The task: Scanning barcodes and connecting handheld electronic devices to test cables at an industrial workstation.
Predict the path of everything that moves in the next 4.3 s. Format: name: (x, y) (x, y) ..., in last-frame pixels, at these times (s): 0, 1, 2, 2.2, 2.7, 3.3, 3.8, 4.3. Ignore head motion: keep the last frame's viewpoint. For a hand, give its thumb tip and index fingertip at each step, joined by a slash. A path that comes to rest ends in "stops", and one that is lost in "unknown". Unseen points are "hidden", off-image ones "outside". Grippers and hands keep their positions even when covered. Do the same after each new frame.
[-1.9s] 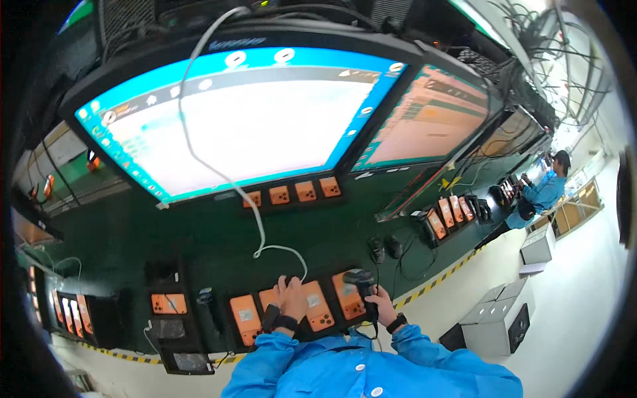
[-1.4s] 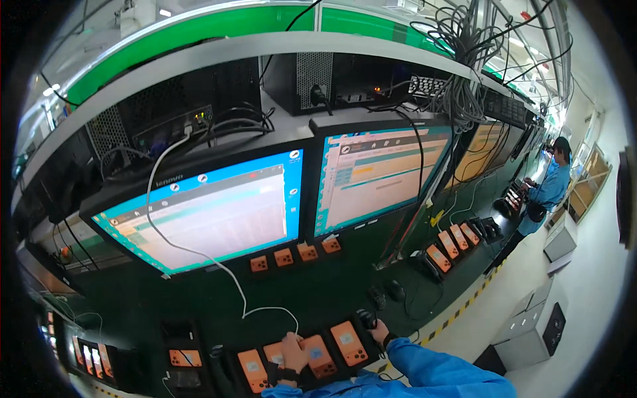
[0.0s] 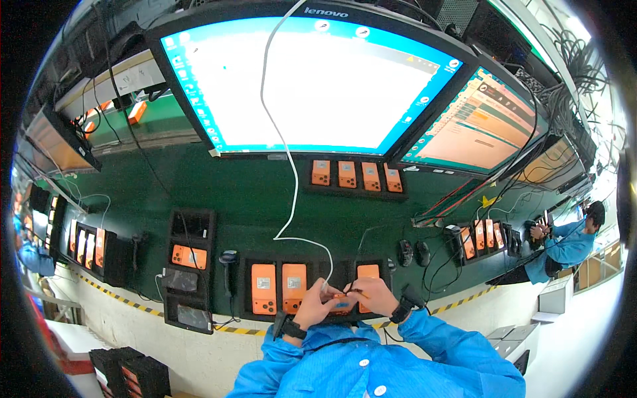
black barcode scanner with blue trim: (228, 264) (228, 264) (281, 299) (281, 299) (248, 283) (236, 263) stops
orange smartphone: (340, 299) (337, 275) (341, 280) stops
orange smartphone: (294, 288) (294, 288) (294, 288) (294, 288) (294, 288) (300, 294) (303, 300) (300, 296)
white test cable: (293, 167) (293, 167) (275, 161) (273, 159) (270, 156) (296, 171) (273, 188) (253, 177)
thin black test cable: (359, 249) (342, 233) stops
left hand: (337, 299)/(331, 292) (262, 279)/(260, 282) (277, 305)/(282, 316) (277, 305)/(283, 316) (246, 291)/(247, 296) (296, 294)/(295, 283) (304, 304)/(303, 297) (292, 287)/(288, 282)
right hand: (351, 295)/(349, 290) (319, 282)/(310, 289) (299, 272)/(299, 279) (298, 274)/(298, 279) (288, 277)/(299, 275) (318, 279)/(315, 286) (310, 292)/(309, 290) (309, 291)/(310, 282)

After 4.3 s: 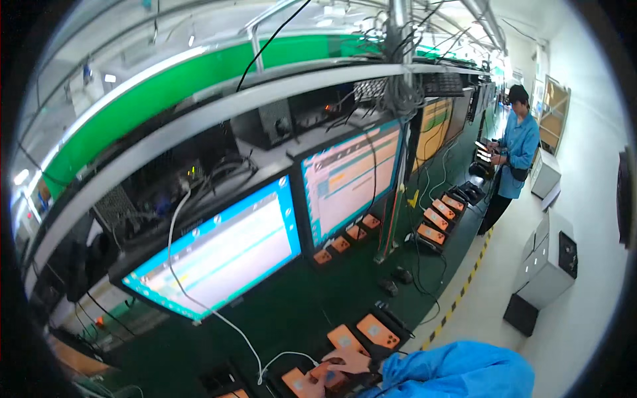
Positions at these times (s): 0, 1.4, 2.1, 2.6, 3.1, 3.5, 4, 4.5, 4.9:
white test cable: (229, 323) (273, 343) stops
left hand: (320, 372)/(315, 371) outside outside unknown
right hand: (330, 367)/(327, 360) (392, 377)/(393, 377) outside outside outside outside outside stops

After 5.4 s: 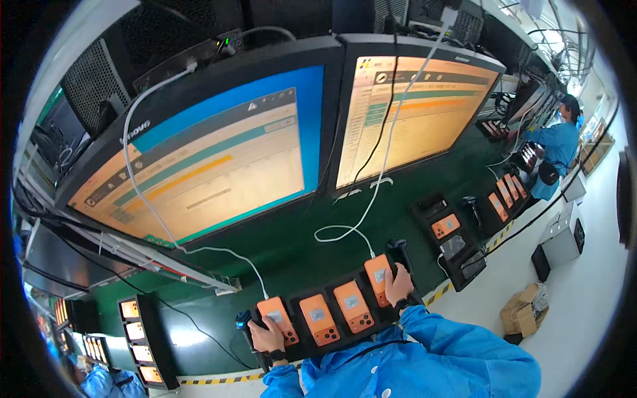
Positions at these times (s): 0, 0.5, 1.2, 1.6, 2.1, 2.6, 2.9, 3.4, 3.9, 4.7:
white test cable: (376, 191) (376, 191) (376, 191) (373, 189) (367, 217) (366, 205) (369, 205) (432, 165) (416, 163) (376, 214)
orange smartphone: (380, 280) (383, 279) (381, 279) (379, 282) (384, 299) (384, 299) (385, 291) stops
black barcode scanner: (399, 251) (399, 251) (399, 251) (399, 251) (399, 251) (399, 251) (399, 251) (405, 247) (406, 254) (375, 306)
left hand: (264, 318)/(253, 322) (267, 317)/(256, 321) (266, 317)/(254, 323) (264, 318)/(253, 323) (262, 318)/(252, 323) (266, 318)/(255, 321) (267, 316)/(258, 323) (268, 318)/(254, 320) (312, 310)/(303, 300) (342, 292)/(330, 278)
right hand: (389, 271)/(398, 264) (391, 268)/(398, 261) (387, 267)/(395, 257) (365, 255)/(369, 254) (366, 282)/(368, 277) (369, 281)/(371, 278) (377, 274)/(374, 270) (410, 255)/(416, 250) (407, 260)/(412, 253) (383, 328)/(392, 314)

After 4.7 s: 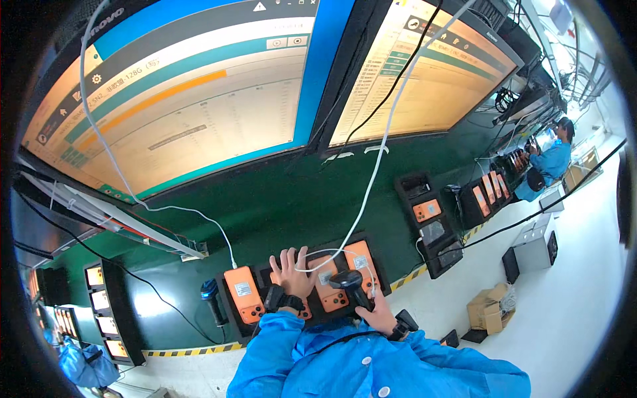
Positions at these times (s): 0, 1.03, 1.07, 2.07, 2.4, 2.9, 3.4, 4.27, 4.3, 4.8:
white test cable: (373, 179) (384, 159) (391, 159) (370, 157) (366, 159) (363, 187) (356, 192) (359, 159) stops
white test cable: (131, 194) (131, 194) (131, 194) (131, 194) (131, 194) (131, 194) (131, 194) (118, 203) (115, 203) (118, 210)
orange smartphone: (327, 283) (327, 283) (327, 283) (328, 283) (336, 292) (339, 294) (338, 294) (328, 266) stops
orange smartphone: (245, 294) (245, 294) (245, 294) (245, 294) (245, 294) (245, 294) (245, 294) (256, 298) (257, 300) (261, 302)
black barcode scanner: (350, 285) (390, 230) (389, 227) (373, 235) stops
left hand: (315, 267)/(304, 250) (310, 264)/(301, 250) (310, 264)/(301, 250) (317, 278)/(309, 261) (328, 301)/(321, 279) (333, 310)/(324, 285) (335, 312)/(324, 285) (261, 300)/(253, 292) (263, 302)/(253, 293) (269, 306)/(259, 296)
right hand: (357, 309)/(368, 295) (383, 250)/(395, 245) (383, 247)/(395, 243) (356, 245)/(347, 247) (341, 268)/(335, 265) (343, 277)/(340, 275) (344, 281)/(341, 278) (268, 274)/(267, 263) (264, 277)/(263, 267) (262, 295)/(260, 277)

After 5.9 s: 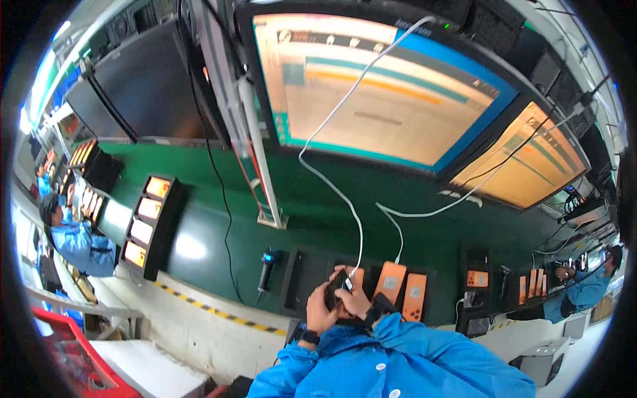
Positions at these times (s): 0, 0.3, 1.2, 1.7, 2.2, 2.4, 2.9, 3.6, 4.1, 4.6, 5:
white test cable: (304, 149) (315, 151) (346, 147) (345, 146) (347, 145) (346, 148) (347, 150) (346, 153) stops
right hand: (337, 293)/(337, 271) (340, 293)/(339, 272) (341, 294)/(339, 278) (340, 293)/(338, 277) (340, 293)/(339, 276) (339, 292)/(339, 276) (339, 291)/(337, 276) (340, 289)/(338, 276) (340, 289)/(338, 276) (344, 288)/(341, 278) (346, 289)/(341, 285)

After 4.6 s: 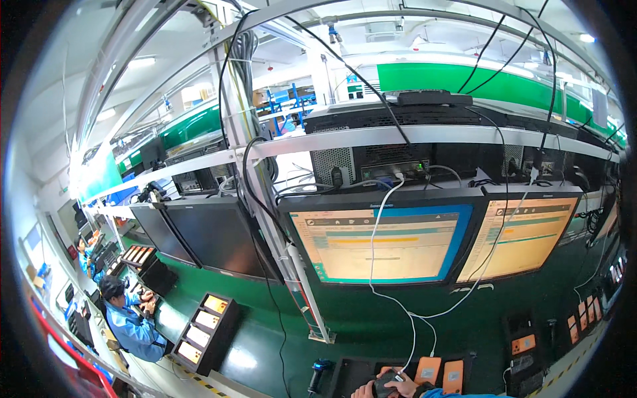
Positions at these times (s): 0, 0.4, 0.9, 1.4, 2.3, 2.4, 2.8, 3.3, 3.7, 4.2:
white test cable: (370, 282) (373, 283) (383, 285) (391, 286) (372, 289) (373, 289) (368, 286) (363, 285) (353, 280) (357, 289)
right hand: (388, 385)/(385, 377) (389, 385)/(384, 383) (389, 383)/(387, 377) (387, 385)/(387, 381) (383, 387)/(390, 374) (382, 386)/(389, 374) (380, 385)/(387, 376) (375, 384)/(379, 375) stops

